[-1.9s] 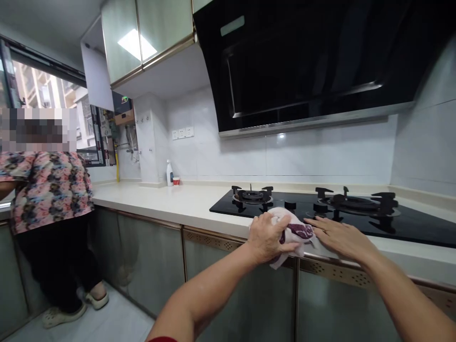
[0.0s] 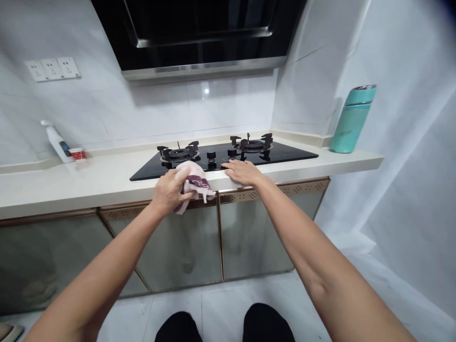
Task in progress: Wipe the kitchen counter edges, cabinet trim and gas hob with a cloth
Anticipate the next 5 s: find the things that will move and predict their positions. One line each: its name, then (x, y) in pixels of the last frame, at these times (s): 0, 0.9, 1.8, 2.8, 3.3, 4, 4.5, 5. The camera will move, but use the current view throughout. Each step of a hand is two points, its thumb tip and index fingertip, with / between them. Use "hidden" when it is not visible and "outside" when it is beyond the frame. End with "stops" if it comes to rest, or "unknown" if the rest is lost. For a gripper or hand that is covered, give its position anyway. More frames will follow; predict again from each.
pale pink cloth with purple print: (192, 183) (170, 187) (211, 186) (324, 167) (223, 176) (254, 173) (333, 169) (213, 181)
left hand: (192, 191)/(189, 172) (172, 195)/(166, 175) (193, 184)/(192, 172) (175, 183)/(174, 181) (176, 183)/(175, 181) (172, 186)/(173, 181) (174, 184)/(175, 182) (176, 184)/(175, 183)
right hand: (227, 170)/(222, 165) (224, 170)/(222, 166) (191, 185)/(201, 174) (316, 156)/(320, 155) (198, 174)/(204, 175) (242, 185)/(243, 165) (321, 175)/(318, 159) (200, 193)/(197, 176)

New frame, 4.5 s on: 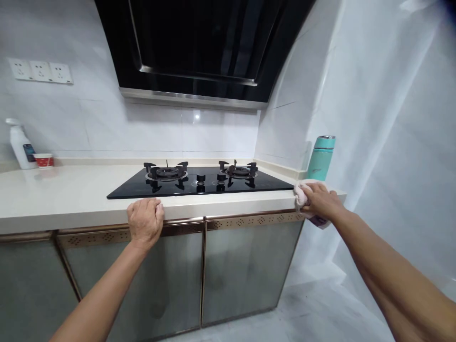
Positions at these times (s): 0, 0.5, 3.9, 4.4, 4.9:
pale pink cloth with purple print: (311, 201) (202, 206) (47, 226) (167, 214) (189, 212)
left hand: (161, 206)/(161, 204) (163, 207)/(161, 205) (66, 228)/(55, 207) (189, 214)/(180, 198) (205, 214)/(200, 198)
right hand: (301, 206)/(298, 191) (187, 217)/(186, 199) unknown

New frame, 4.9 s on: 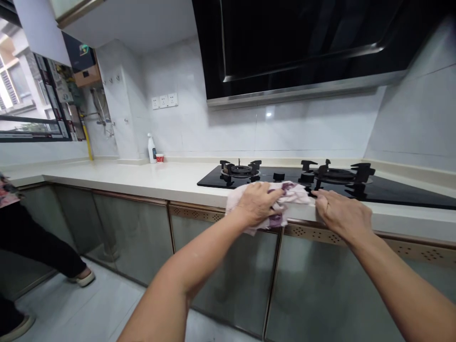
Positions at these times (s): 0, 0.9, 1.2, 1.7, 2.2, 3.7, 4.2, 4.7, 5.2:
pale pink cloth with purple print: (265, 204) (209, 193) (262, 200) (266, 208) (245, 203) (305, 207) (286, 206) hidden hidden
left hand: (285, 209)/(279, 193) (222, 187)/(214, 182) (288, 200)/(276, 189) (283, 201)/(278, 176) (219, 186)/(217, 189) (221, 190)/(220, 191) stops

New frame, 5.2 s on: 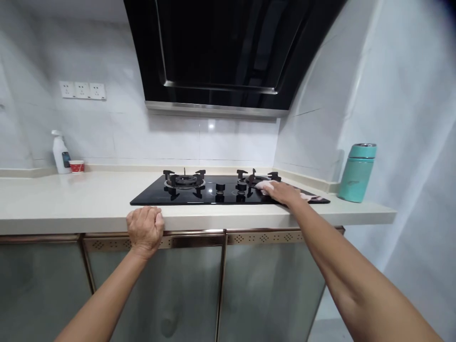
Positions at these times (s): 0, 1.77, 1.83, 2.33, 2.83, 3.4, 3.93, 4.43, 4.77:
pale pink cloth with purple print: hidden hidden hidden (212, 208) (170, 217) (212, 220) (144, 221) (75, 230) (164, 231)
left hand: (160, 214)/(161, 213) (159, 215)/(162, 213) (160, 214)/(162, 214) (161, 213)/(161, 216) (179, 218)/(180, 199) (237, 229)/(227, 214) (164, 212)/(161, 203) (100, 210)/(96, 207) (197, 232)/(192, 207)

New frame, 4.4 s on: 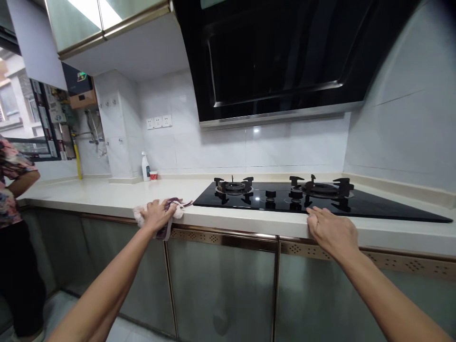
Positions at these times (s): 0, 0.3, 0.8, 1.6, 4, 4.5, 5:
pale pink cloth with purple print: (162, 216) (220, 225) (286, 234) (288, 227) (170, 225) (196, 212) (223, 199)
left hand: (176, 204)/(171, 202) (249, 229)/(243, 207) (321, 226)/(309, 229) (317, 241)/(306, 217) (181, 226)/(180, 204) unknown

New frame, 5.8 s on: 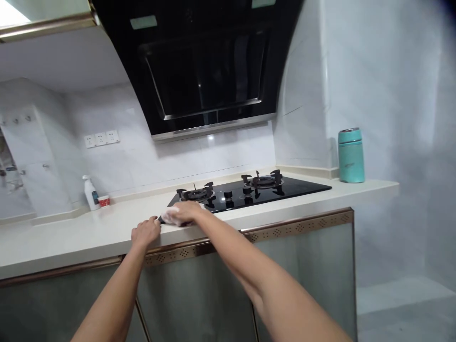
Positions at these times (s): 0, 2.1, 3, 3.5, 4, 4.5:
pale pink cloth with purple print: (178, 216) (319, 200) (204, 229) (213, 215) (176, 223) (218, 225)
right hand: (166, 211)/(172, 204) (295, 185)/(301, 183) (186, 217)/(190, 214) (207, 197)/(211, 193) (161, 216)/(164, 221) (215, 238)/(207, 219)

